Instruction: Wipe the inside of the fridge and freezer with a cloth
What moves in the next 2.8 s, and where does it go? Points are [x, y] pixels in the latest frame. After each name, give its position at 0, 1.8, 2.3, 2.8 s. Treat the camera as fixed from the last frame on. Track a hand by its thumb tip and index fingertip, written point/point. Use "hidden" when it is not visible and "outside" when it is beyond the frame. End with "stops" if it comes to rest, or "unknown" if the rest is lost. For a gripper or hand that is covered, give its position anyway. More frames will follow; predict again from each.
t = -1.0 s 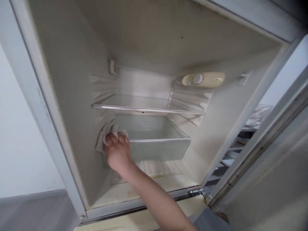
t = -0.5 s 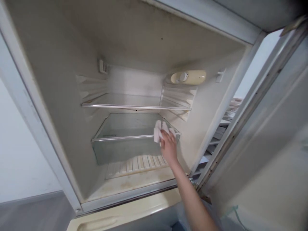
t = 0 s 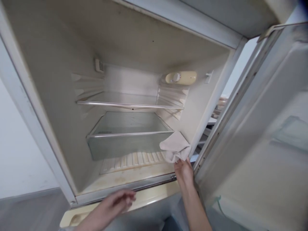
white cloth: [176, 147] [170, 197] [171, 198] [171, 195]
translucent green crisper drawer: [129, 143] [132, 147] [132, 156] [128, 164]
left hand: [128, 199]/[130, 194] [134, 154]/[134, 151] [135, 168]/[134, 163] [137, 182]/[134, 174]
right hand: [178, 156]/[180, 149] [176, 200]/[178, 197] [177, 200]/[177, 196] [181, 194]/[179, 192]

